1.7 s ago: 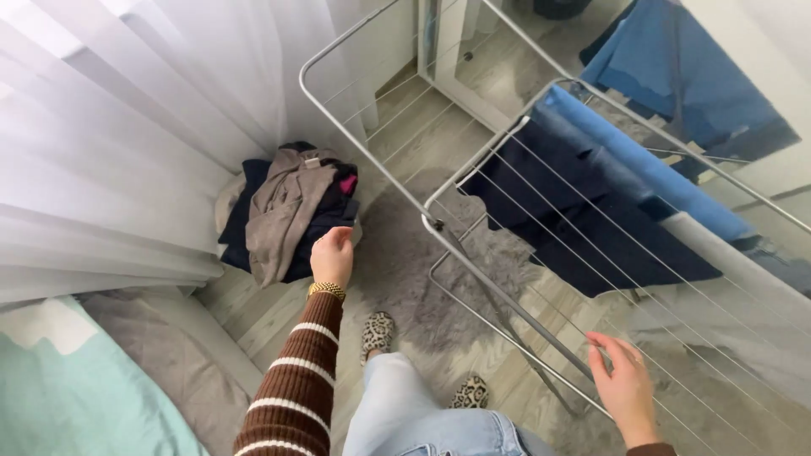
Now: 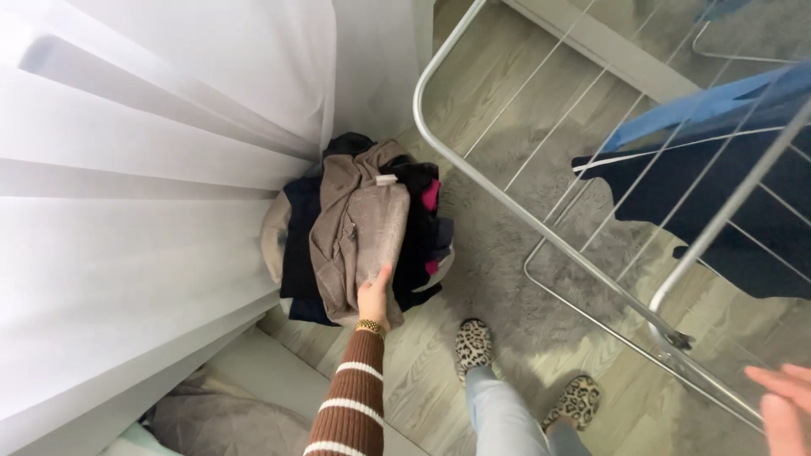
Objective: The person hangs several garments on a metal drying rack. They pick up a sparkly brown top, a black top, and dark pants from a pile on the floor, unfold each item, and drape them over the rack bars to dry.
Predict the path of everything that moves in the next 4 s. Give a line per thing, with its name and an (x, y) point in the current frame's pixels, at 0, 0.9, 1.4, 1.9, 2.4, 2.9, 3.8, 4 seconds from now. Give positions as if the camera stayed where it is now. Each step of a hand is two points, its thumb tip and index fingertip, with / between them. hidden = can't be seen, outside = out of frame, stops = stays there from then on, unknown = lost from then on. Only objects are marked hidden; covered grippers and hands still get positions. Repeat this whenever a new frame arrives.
sparkly brown top: (360, 231) outside outside outside outside outside outside outside
left hand: (388, 262)/(377, 273) outside unknown

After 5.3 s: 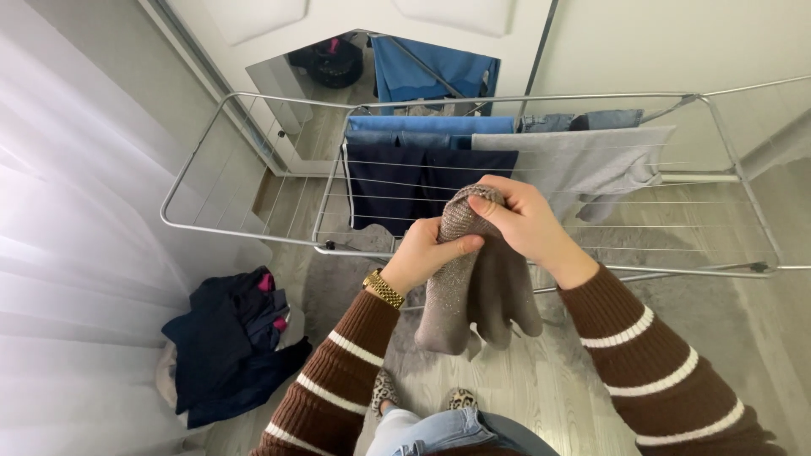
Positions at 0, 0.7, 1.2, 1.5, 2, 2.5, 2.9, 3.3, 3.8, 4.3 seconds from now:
sparkly brown top: (476, 276) (517, 226) (570, 219) (573, 227) (511, 238) (486, 246) (493, 226) (491, 210) (495, 212) (513, 211)
left hand: (480, 246)/(465, 248) (441, 281)/(423, 282) (381, 272)/(366, 281) (366, 247)/(361, 254) (331, 195)/(329, 196) (324, 190)/(321, 179) (323, 167)/(322, 171) (317, 139)/(316, 145) (321, 155)/(319, 151) (352, 192)/(353, 196)
right hand: (468, 195)/(473, 213) (606, 101)/(595, 122) (740, 62)/(740, 100) (772, 82)/(777, 122) (732, 172)/(729, 170) (679, 193)/(676, 196) (697, 165)/(675, 183) (718, 133)/(709, 150) (739, 129)/(739, 148) (721, 194)/(703, 171)

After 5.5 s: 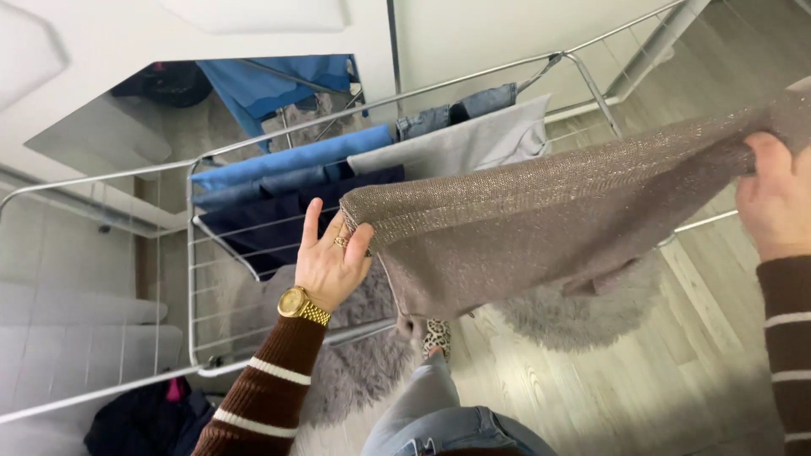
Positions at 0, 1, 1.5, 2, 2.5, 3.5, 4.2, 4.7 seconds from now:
sparkly brown top: (539, 222) (525, 197) (525, 216) (528, 219) (532, 206) (524, 210) (558, 154) (546, 152)
left hand: (358, 245)/(367, 234) (404, 173)/(410, 154) (409, 180)/(397, 172) (410, 183)/(403, 188) (412, 227)/(403, 219) (431, 301)/(423, 305) (422, 214)/(425, 210) (413, 208)/(415, 206)
right hand: (762, 174)/(754, 135) (607, 105)/(593, 97) (576, 126)/(576, 114) (570, 110)/(574, 109) (619, 126)/(618, 124) (638, 230)/(645, 227) (702, 112)/(710, 110) (663, 113)/(669, 114)

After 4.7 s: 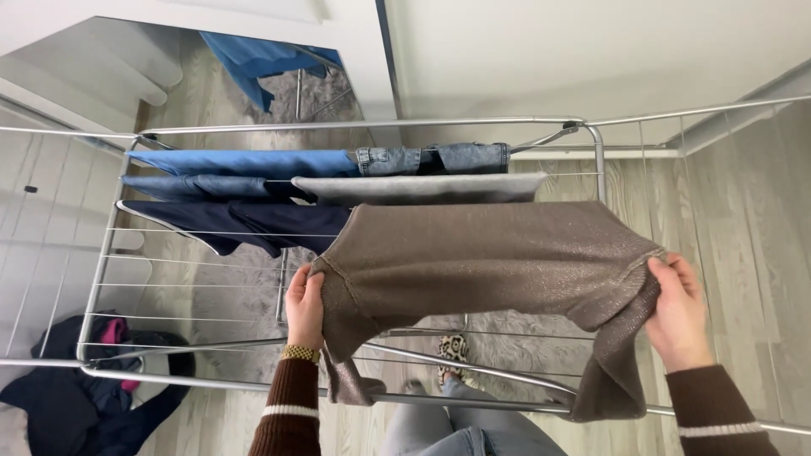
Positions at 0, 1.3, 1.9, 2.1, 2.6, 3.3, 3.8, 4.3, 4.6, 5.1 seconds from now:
sparkly brown top: (488, 260) (475, 246) (471, 248) (471, 246) (467, 244) (465, 249) (460, 249) (450, 247) (439, 243) (428, 241)
left hand: (319, 273)/(325, 269) (348, 226)/(348, 228) (349, 294)/(332, 274) (360, 305)/(357, 277) (395, 292)/(389, 273) (387, 302)/(387, 275) (386, 305)/(387, 277) (365, 312)/(366, 283) (349, 358)/(331, 331) (345, 392)/(314, 365)
right hand: (653, 260)/(658, 266) (608, 212)/(612, 218) (597, 299)/(621, 292) (599, 349)/(626, 344) (608, 358)/(599, 359) (558, 254)/(573, 239) (538, 226)/(563, 229) (534, 209)/(547, 221) (541, 216)/(547, 216) (539, 220)/(547, 223)

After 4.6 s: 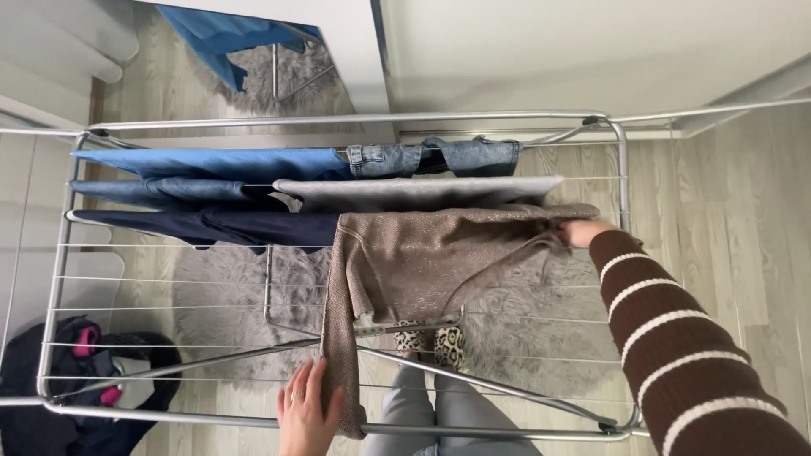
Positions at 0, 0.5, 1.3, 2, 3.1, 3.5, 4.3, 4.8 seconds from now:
sparkly brown top: (437, 256) (425, 254) (413, 253) (410, 248) (432, 236) (434, 232) (417, 241) (402, 225)
left hand: (343, 392)/(322, 363) (340, 426)/(305, 399) (303, 443)/(276, 431) (369, 436)/(332, 414) (362, 443)/(348, 426) (357, 445)/(354, 440) unknown
right hand: (549, 229)/(553, 225) (546, 233)/(554, 233) (553, 266)/(547, 251) (384, 272)/(368, 245) (367, 252)/(371, 236) (369, 243)/(376, 234) (389, 231)/(394, 228) (410, 239)/(410, 233)

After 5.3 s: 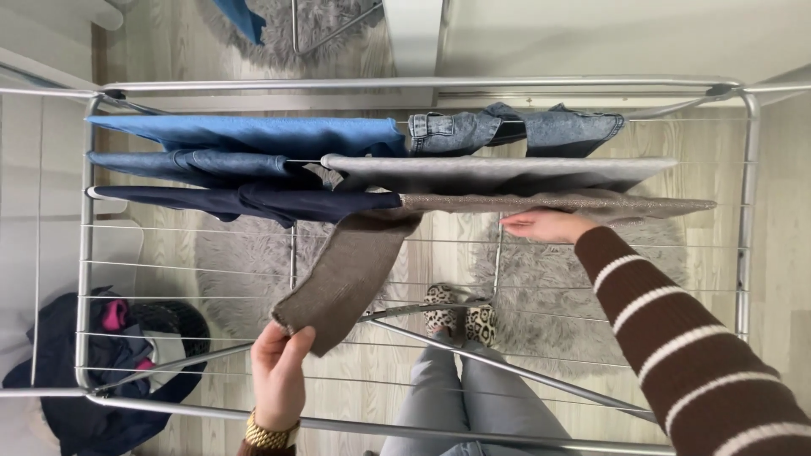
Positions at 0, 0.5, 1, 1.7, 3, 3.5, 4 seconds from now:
sparkly brown top: (501, 205) (526, 210) (540, 215) (539, 213) (548, 206) stops
left hand: (308, 329)/(314, 327) (353, 279)/(355, 274) (403, 266)/(405, 255) (370, 301)/(376, 290) (395, 215)/(391, 203) (417, 208)/(398, 197) (410, 206)/(404, 206)
right hand: (506, 227)/(500, 223) (500, 270)/(492, 250) (423, 287)/(419, 264) (446, 242)/(449, 233) (664, 215)/(671, 218) (686, 208)/(680, 223) (692, 213)/(694, 208)

